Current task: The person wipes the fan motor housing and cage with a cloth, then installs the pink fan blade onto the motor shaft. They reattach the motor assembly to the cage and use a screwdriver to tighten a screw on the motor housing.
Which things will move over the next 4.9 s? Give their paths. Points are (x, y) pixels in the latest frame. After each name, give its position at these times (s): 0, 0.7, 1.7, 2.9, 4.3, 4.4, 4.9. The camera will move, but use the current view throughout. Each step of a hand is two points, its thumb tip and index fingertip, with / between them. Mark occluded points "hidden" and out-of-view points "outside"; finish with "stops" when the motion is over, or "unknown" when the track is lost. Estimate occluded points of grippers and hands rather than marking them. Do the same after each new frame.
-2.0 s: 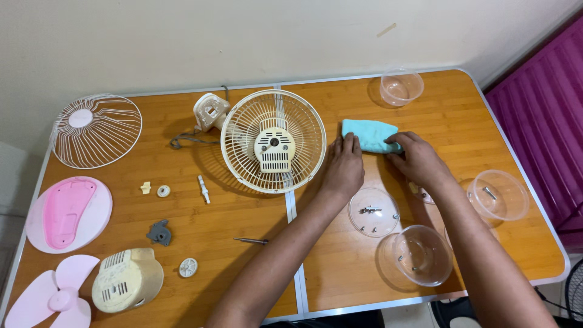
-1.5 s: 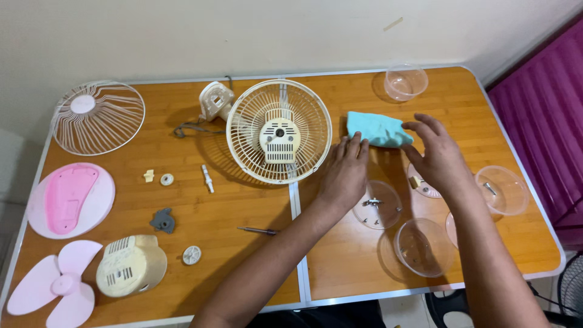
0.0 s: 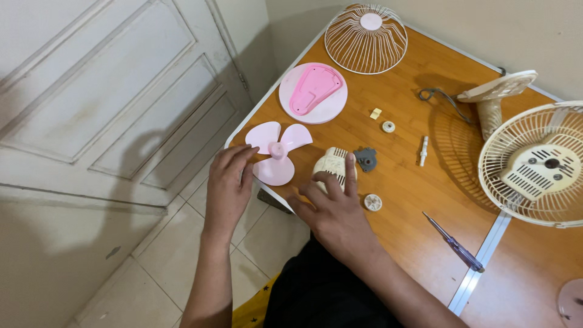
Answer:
pink three-blade fan propeller: (277, 151) (277, 156) (421, 209) (493, 245) (528, 193) (526, 191) (529, 180)
left hand: (251, 164)/(255, 146) (245, 154)/(250, 150) (383, 199)/(402, 198) (473, 240)/(505, 246) (538, 189)/(548, 165) (538, 183)/(543, 165) (530, 170)/(539, 155)
right hand: (308, 211)/(292, 196) (289, 195)/(291, 190) (443, 224)/(469, 220) (507, 264)/(547, 272) (569, 204)/(576, 197) (572, 206)/outside (570, 202)/outside

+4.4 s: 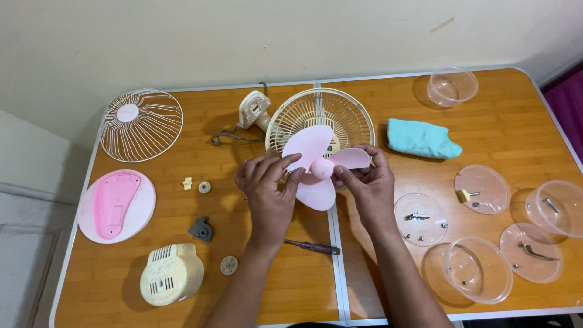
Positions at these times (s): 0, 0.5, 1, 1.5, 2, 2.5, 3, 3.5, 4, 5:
pink three-blade fan propeller: (322, 169) (317, 160) (321, 146) stops
left hand: (307, 171)/(300, 157) (302, 161)/(297, 148) (307, 147)/(302, 134) (310, 154)/(303, 134) (317, 160)/(316, 142) (318, 161)/(316, 139) (318, 161)/(317, 140) (312, 165)/(318, 141) (316, 163)/(320, 138) (305, 159)/(301, 137)
right hand: (341, 168)/(350, 152) (336, 167)/(351, 134) (329, 161)/(331, 138) (327, 159)/(332, 141) (326, 160)/(331, 141) (326, 159)/(333, 140) (327, 160)/(333, 141) (327, 160)/(333, 143) (330, 159)/(333, 142) (365, 154)/(368, 133)

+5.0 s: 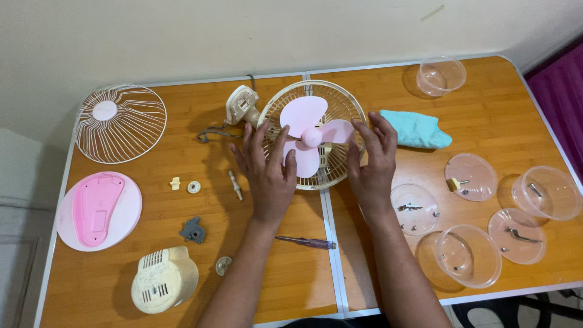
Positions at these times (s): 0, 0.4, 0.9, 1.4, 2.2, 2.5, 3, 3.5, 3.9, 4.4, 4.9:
pink three-blade fan propeller: (312, 137) (312, 137) (311, 139) (312, 140) (305, 163) (313, 185) (308, 218) (305, 202) (307, 191) (302, 187) (293, 199)
cream fan body with motor and rear cage: (312, 131) (311, 134) (310, 136) (311, 135) (307, 139) (307, 165) (306, 192) (303, 180) (304, 172) stops
left hand: (293, 151)/(287, 129) (266, 147)/(250, 125) (260, 145)/(256, 130) (260, 142)/(253, 127) (238, 164)/(249, 157) (257, 202)/(249, 178) (283, 239)/(255, 202) (289, 228)/(256, 185) (295, 221)/(262, 182) (294, 215)/(264, 177) (294, 215)/(263, 177)
right hand: (352, 144)/(354, 122) (361, 143)/(368, 122) (362, 135)/(366, 125) (364, 139)/(366, 128) (361, 152)/(367, 150) (367, 178)/(367, 169) (343, 231)/(359, 193) (339, 217)/(353, 177) (338, 210)/(351, 170) (336, 206)/(350, 168) (336, 206)/(351, 169)

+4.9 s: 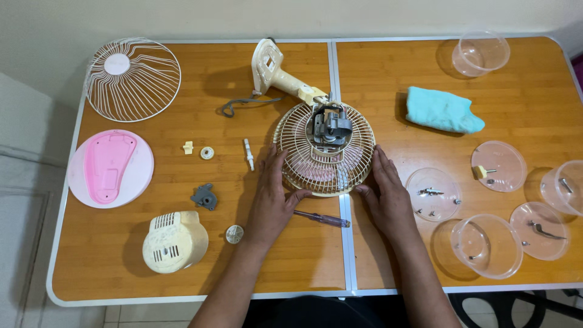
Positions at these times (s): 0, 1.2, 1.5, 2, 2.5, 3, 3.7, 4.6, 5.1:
white plastic shaft pin: (249, 154) (249, 154) (249, 154) (249, 154) (251, 156) (264, 156) (263, 160) (262, 155) (268, 162)
left hand: (312, 193)/(283, 150) (258, 183)/(259, 173) (254, 198)/(251, 182) (246, 181)/(234, 169) (247, 167)/(238, 169) (250, 163)/(244, 163) (249, 165)/(241, 157) (274, 177)/(263, 176) (221, 164)/(211, 147)
right hand: (355, 186)/(376, 149) (362, 187)/(366, 163) (331, 197)/(328, 177) (270, 178)/(258, 166) (270, 166)/(259, 157) (276, 161)/(276, 139) (279, 165)/(279, 153) (272, 167)/(269, 159) (275, 169)/(272, 157)

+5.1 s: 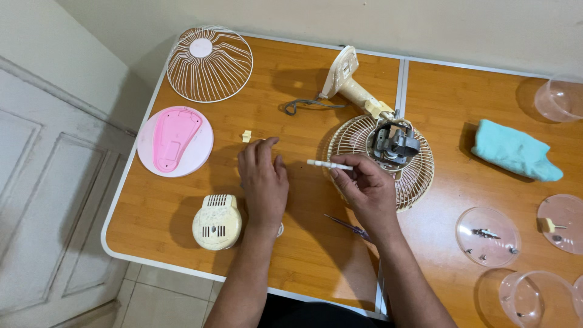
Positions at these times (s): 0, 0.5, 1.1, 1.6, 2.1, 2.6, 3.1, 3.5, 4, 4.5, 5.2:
white plastic shaft pin: (329, 165) (323, 168) (333, 165) (350, 161) (351, 167) (347, 175) (340, 178) (337, 177) stops
small cream ring gear: (266, 144) (269, 144) (282, 146) (317, 162) (325, 171) (326, 175) (333, 176) (333, 178) (335, 175) (336, 176) (338, 178)
left hand: (280, 158)/(274, 139) (280, 159)/(261, 136) (286, 153)/(276, 139) (320, 172)/(314, 153) (334, 184)/(325, 162) (335, 187)/(327, 165) (338, 190)/(334, 166) (336, 190)/(333, 165) (334, 184)/(332, 170) stops
right hand: (334, 173)/(333, 161) (330, 177)/(336, 160) (337, 174)/(340, 163) (355, 168)/(360, 157) (358, 173)/(362, 161) (350, 181)/(353, 171) (341, 187)/(342, 169) (348, 181)/(351, 172) (350, 179)/(351, 175) (347, 183)/(350, 172) (339, 193)/(342, 162)

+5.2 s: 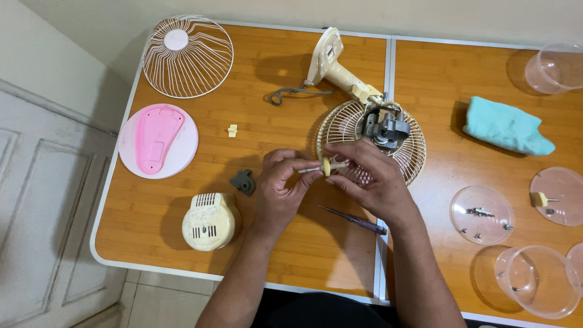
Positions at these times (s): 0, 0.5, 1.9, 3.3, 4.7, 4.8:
white plastic shaft pin: (321, 168) (325, 168) (388, 173) (395, 141) (394, 134) (394, 134)
small cream ring gear: (326, 167) (327, 168) (390, 180) (395, 147) (395, 129) (395, 129)
left hand: (322, 175)/(317, 163) (321, 173)/(318, 164) (385, 192)/(393, 171) (390, 159)/(395, 139) (376, 156)/(376, 120) (376, 156)/(376, 119)
right hand: (327, 182)/(328, 150) (330, 187)/(331, 151) (381, 201)/(392, 197) (390, 170)/(398, 164) (392, 147)/(413, 120) (391, 149)/(411, 123)

